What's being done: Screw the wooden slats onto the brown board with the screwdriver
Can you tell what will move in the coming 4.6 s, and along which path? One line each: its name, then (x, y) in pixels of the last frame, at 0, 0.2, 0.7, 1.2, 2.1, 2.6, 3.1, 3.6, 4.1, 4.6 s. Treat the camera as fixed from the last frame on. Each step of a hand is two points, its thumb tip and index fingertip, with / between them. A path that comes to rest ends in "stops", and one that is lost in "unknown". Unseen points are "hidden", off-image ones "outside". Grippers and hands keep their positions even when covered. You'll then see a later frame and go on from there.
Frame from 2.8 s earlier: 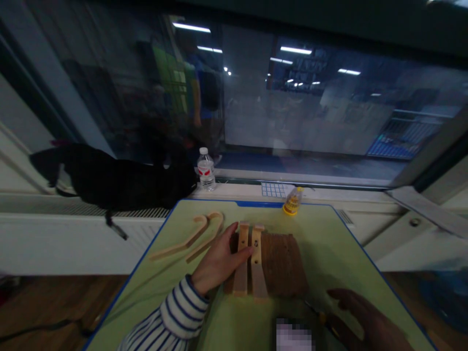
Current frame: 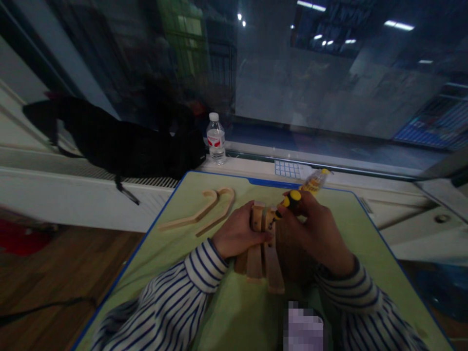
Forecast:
right hand: (282, 211)/(285, 202) (280, 210)/(284, 202) (281, 211)/(284, 202) (280, 211)/(284, 202) (282, 211)/(286, 204) (283, 211)/(284, 201) (282, 211)/(284, 188) (283, 214)/(284, 195) (280, 212)/(288, 204) (284, 210)/(291, 180)

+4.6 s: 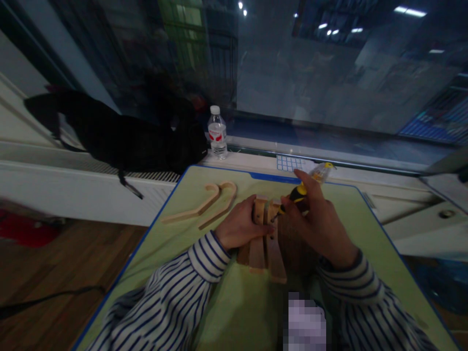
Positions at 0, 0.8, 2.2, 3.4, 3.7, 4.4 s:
right hand: (286, 204)/(293, 174) (289, 207)/(290, 179) (286, 208)/(288, 181) stops

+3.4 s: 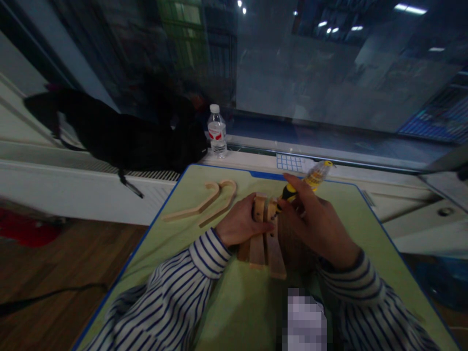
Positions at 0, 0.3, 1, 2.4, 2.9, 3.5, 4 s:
left hand: (274, 228)/(268, 203) (274, 228)/(267, 202) (274, 227)/(268, 203) (283, 211)/(282, 206) stops

